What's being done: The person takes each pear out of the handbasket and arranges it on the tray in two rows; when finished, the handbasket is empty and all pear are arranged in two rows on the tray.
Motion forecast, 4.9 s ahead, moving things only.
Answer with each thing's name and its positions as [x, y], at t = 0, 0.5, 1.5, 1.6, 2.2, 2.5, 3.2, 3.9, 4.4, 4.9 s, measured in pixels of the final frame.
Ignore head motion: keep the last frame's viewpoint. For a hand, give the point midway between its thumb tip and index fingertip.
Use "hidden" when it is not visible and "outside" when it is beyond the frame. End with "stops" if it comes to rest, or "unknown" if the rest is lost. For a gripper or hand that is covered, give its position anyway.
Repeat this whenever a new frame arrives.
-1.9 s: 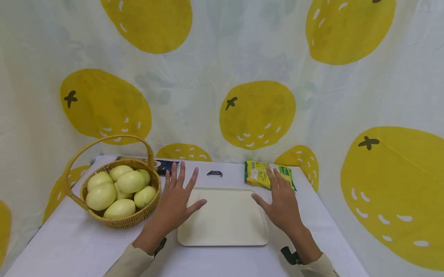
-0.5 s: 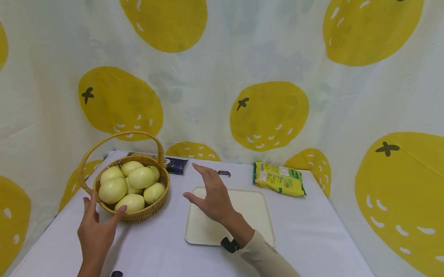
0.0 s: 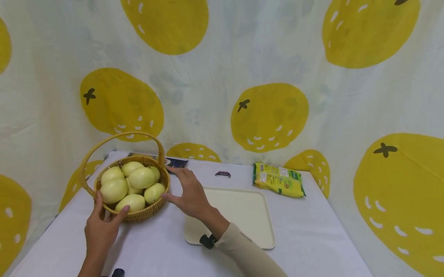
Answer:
pale yellow pear: [142, 178] [142, 178] [146, 178] [149, 177] [181, 176] [194, 183] [200, 189] stops
right hand: [167, 182] [149, 177] [146, 176] [150, 176] [183, 176] [197, 182] [204, 188] [200, 181] [174, 180] [148, 183]

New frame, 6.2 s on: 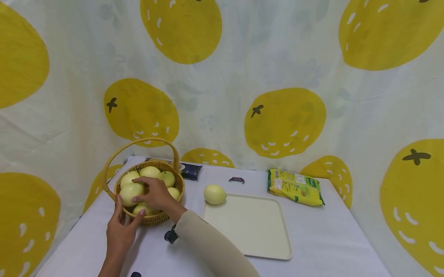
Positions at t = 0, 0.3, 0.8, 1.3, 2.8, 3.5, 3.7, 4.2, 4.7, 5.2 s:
pale yellow pear: [132, 194] [133, 194] [138, 190] [149, 187] [207, 181] [236, 186] [239, 188] [239, 195] stops
right hand: [134, 192] [134, 192] [141, 188] [154, 182] [214, 179] [244, 185] [246, 187] [247, 193] stops

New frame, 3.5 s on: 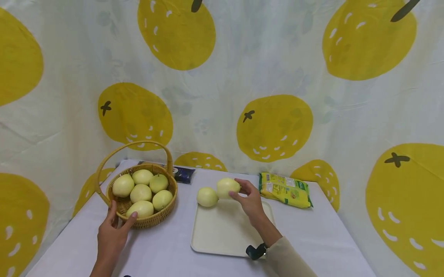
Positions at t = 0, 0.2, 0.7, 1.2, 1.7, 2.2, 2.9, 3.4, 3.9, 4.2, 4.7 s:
pale yellow pear: [228, 188] [231, 190] [231, 197] [229, 199] stops
right hand: [235, 187] [238, 188] [238, 195] [236, 197] [239, 197] [237, 194] [215, 183] [188, 185] [169, 191] [163, 195] [160, 198]

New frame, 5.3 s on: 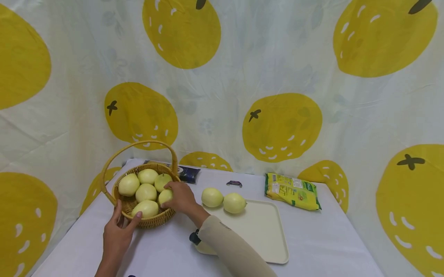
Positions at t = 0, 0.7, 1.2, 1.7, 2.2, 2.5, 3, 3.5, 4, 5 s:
pale yellow pear: [168, 199] [169, 193] [176, 191] [193, 187] [212, 188] [225, 188] [245, 191] [257, 196] [258, 201] [253, 204]
right hand: [166, 198] [168, 189] [176, 187] [195, 183] [217, 185] [231, 184] [251, 186] [265, 191] [264, 197] [261, 206]

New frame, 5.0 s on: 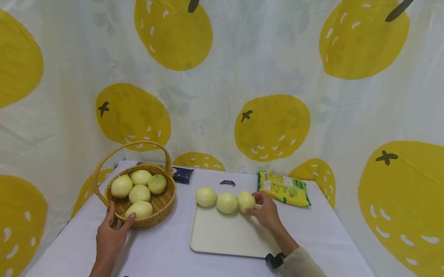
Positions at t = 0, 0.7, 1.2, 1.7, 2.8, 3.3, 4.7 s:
pale yellow pear: [139, 210] [139, 210] [139, 210] [139, 210] [139, 210] [140, 210] [140, 196]
right hand: [254, 203] [255, 197] [230, 187] [196, 185] [144, 195] [142, 204] [144, 192]

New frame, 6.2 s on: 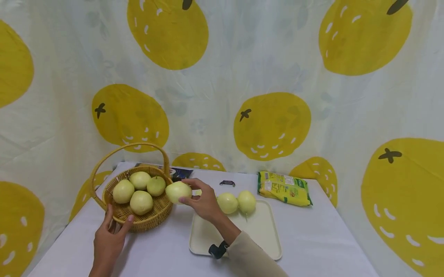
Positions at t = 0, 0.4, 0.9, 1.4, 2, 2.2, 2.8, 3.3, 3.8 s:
pale yellow pear: [178, 192] [204, 190] [232, 191] [255, 194] [265, 201] stops
right hand: [183, 191] [209, 189] [237, 190] [260, 191] [272, 198] [271, 201] [272, 206] [271, 202] [272, 200]

